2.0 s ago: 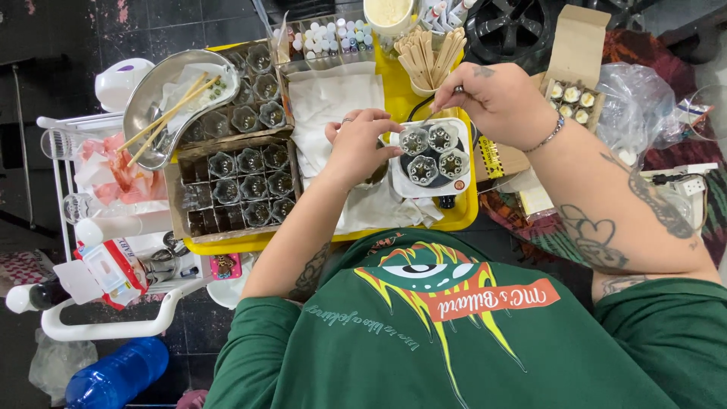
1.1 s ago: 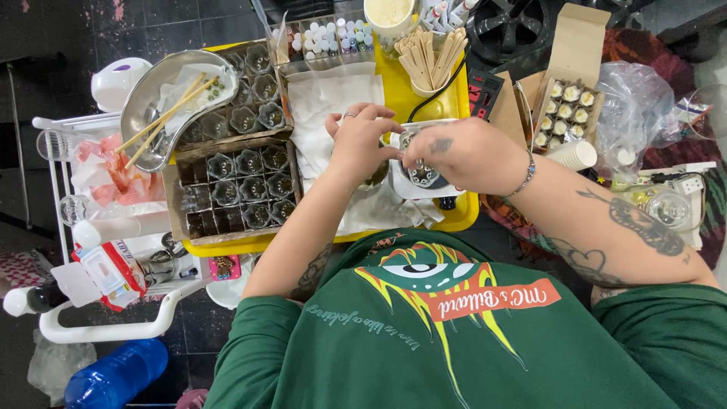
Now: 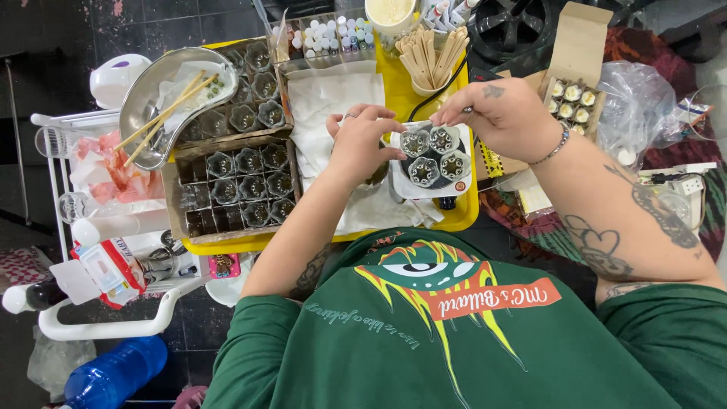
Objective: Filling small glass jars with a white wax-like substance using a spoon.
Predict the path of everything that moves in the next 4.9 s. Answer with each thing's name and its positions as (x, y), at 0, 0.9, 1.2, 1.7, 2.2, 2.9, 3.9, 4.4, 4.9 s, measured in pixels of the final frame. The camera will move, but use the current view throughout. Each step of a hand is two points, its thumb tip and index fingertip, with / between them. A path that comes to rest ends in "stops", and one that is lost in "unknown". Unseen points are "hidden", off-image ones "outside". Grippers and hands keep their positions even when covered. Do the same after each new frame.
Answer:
thin metal spoon: (441, 120) (438, 131) (462, 118) (483, 125) (482, 134) (477, 142) (478, 121) (467, 117) (467, 120)
left hand: (402, 161)/(402, 134) (400, 161)/(400, 135) (400, 163)/(398, 131) (438, 164)/(446, 122) (437, 162)/(452, 125) (436, 161)/(451, 126) (428, 145)/(439, 126) (433, 164)/(435, 131) (436, 168)/(435, 131)
right hand: (461, 114)/(449, 116) (448, 139)/(441, 136) (483, 110)/(480, 109) (511, 118)/(509, 123) (505, 128)/(499, 128) (494, 141)/(489, 136) (489, 111)/(495, 108) (472, 107)/(476, 101) (490, 115)/(474, 117)

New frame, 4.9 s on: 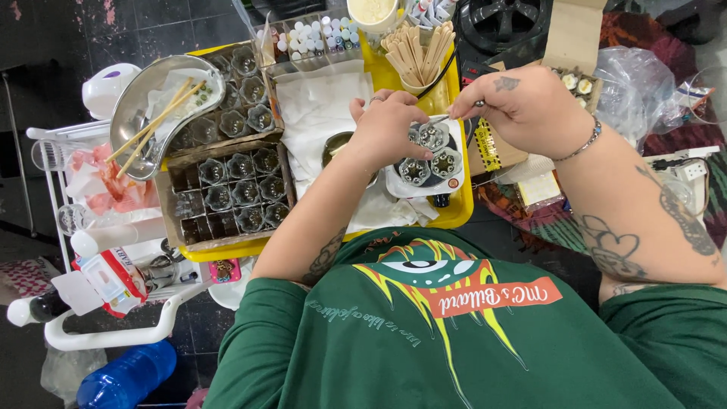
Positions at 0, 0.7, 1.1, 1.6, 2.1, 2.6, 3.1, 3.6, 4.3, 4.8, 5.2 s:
thin metal spoon: (452, 115) (456, 117) (459, 127) (454, 133) (456, 132) (459, 137) (461, 136) (464, 132) (467, 131) (464, 126) (461, 118)
right hand: (475, 109)/(459, 111) (490, 111)/(466, 113) (469, 120)/(466, 118) (465, 125)/(461, 124) (468, 126)/(463, 124) (475, 132)/(461, 129) (486, 131)/(466, 130) (492, 129)/(471, 133) (489, 130)/(477, 128) (486, 119)/(476, 118) (480, 111)/(469, 111)

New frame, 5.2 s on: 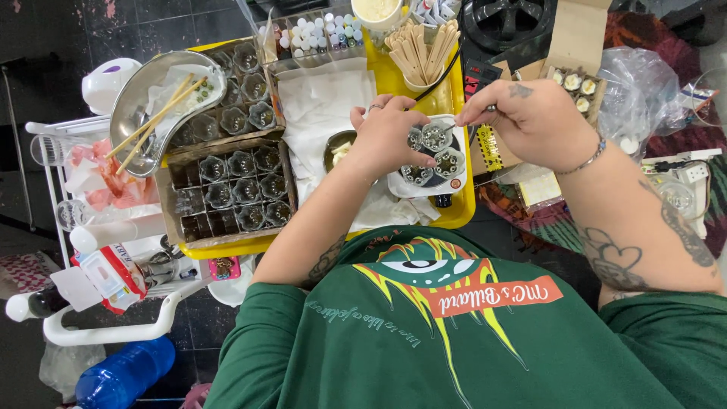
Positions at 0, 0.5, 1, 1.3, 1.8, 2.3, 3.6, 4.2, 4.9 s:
thin metal spoon: (461, 122) (462, 107) (462, 114) (459, 130) (460, 133) (514, 142) (440, 185) (434, 178) (438, 165)
small faceted glass jar: (417, 173) (417, 173) (417, 173) (417, 173) (417, 173) (417, 173) (417, 173) (420, 168) (429, 160)
left hand: (429, 173)/(427, 128) (429, 173)/(426, 129) (429, 172)/(426, 128) (428, 174)/(426, 128) (430, 174)/(426, 127) (411, 172)/(399, 146) (415, 187)/(403, 169) (425, 184)/(413, 158) (430, 174)/(432, 162)
right hand: (480, 114)/(469, 114) (496, 86)/(476, 89) (491, 100)/(473, 102) (471, 121)/(465, 121) (471, 128)/(464, 126) (530, 130)/(530, 138) (467, 179)/(447, 181) (452, 179)/(441, 177) (442, 172)/(437, 157)

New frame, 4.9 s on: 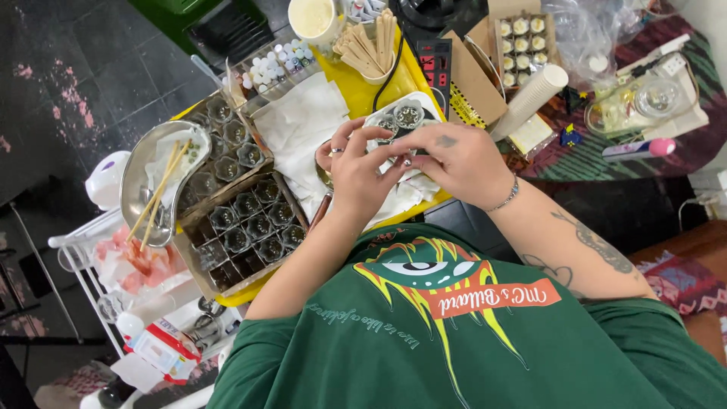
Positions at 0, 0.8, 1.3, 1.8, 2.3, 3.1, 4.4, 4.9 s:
thin metal spoon: (402, 157) hidden hidden hidden hidden (423, 143) (407, 174) (409, 172)
small faceted glass jar: (399, 153) (405, 150) (406, 150) (405, 148) (405, 147) (394, 152) (383, 168) (381, 172)
left hand: (404, 166)/(401, 155) (398, 158)/(394, 153) (398, 157)/(393, 153) (400, 158)/(394, 153) (399, 157)/(394, 152) (401, 172)/(384, 153) (403, 178)/(371, 163) (400, 182)/(372, 168)
right hand: (409, 162)/(399, 150) (428, 180)/(454, 170) (431, 182)/(454, 172) (430, 181)/(452, 170) (430, 175)/(450, 174) (423, 145)/(420, 138) (414, 176)/(410, 174) (418, 174)/(412, 173)

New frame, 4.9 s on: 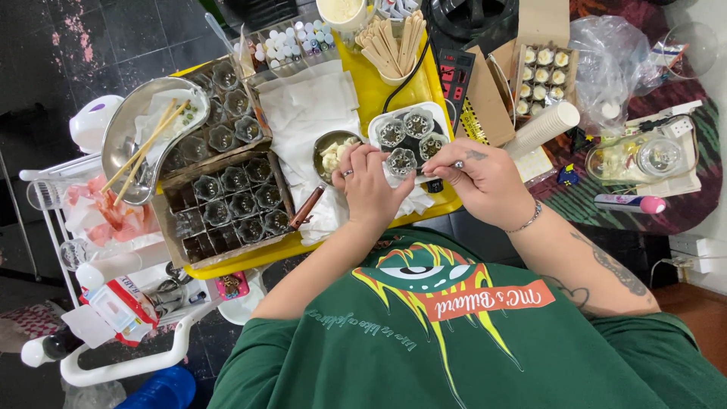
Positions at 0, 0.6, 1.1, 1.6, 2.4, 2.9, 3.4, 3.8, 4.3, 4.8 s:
thin metal spoon: (428, 167) (425, 197) (404, 207) (400, 206) (402, 204) (390, 207) (390, 206) (390, 204) stops
small faceted glass jar: (400, 162) (389, 201) (379, 202) (359, 206) stops
small faceted glass jar: (390, 133) (390, 133) (390, 133) (390, 133) (390, 133) (390, 133) (390, 129) (380, 135) (330, 201) (338, 198)
small wax pan with wooden handle: (336, 157) (336, 157) (336, 157) (342, 162) (341, 156) (324, 166) stops
left hand: (412, 177)/(385, 158) (397, 210)/(380, 187) (387, 207)/(367, 187) (343, 197)/(312, 170) (315, 176)/(301, 144) (372, 142)/(362, 108) (396, 143)/(384, 111) (386, 149)/(378, 115) (341, 213)/(333, 180) (349, 211)/(332, 183)
right hand: (437, 170)/(432, 168) (436, 201)/(430, 201) (409, 216)/(405, 210) (407, 214)/(403, 210) (409, 209)/(405, 208) (396, 216)/(392, 211) (396, 217)/(392, 212) (398, 212)/(394, 207) (403, 205)/(399, 202) (402, 206)/(399, 205)

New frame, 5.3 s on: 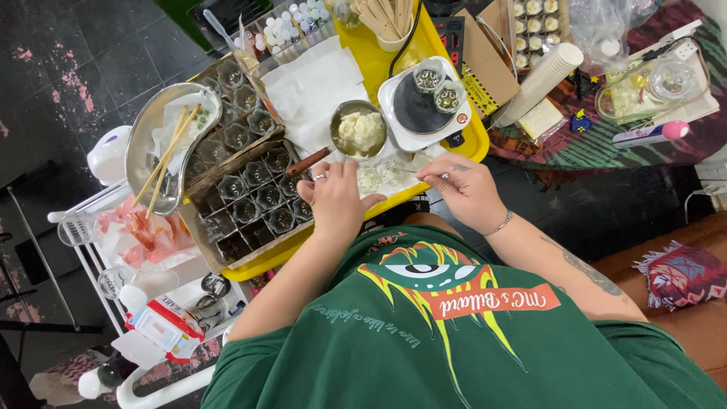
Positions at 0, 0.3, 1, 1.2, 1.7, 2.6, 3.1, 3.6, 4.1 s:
thin metal spoon: (418, 173) (412, 186) (413, 183) (413, 184) (414, 178) (417, 179) (406, 188) stops
small faceted glass jar: (427, 77) (427, 77) (431, 82) (428, 83) (350, 168) (342, 184) hidden hidden hidden
left hand: (382, 199)/(354, 169) (398, 129)/(396, 94) (413, 107)/(419, 74) (413, 109)/(411, 78) (353, 190)/(345, 154) (345, 200)/(330, 179) (373, 168)/(365, 141) (460, 121)/(429, 85) (437, 127)/(438, 95)
right hand: (426, 180)/(423, 175) (421, 196)/(413, 190) (422, 196)/(414, 190) (422, 196)/(414, 190) (425, 187)/(418, 183) (426, 188)/(420, 184) (418, 198)/(407, 193) (411, 202)/(402, 197) (416, 198)/(405, 195)

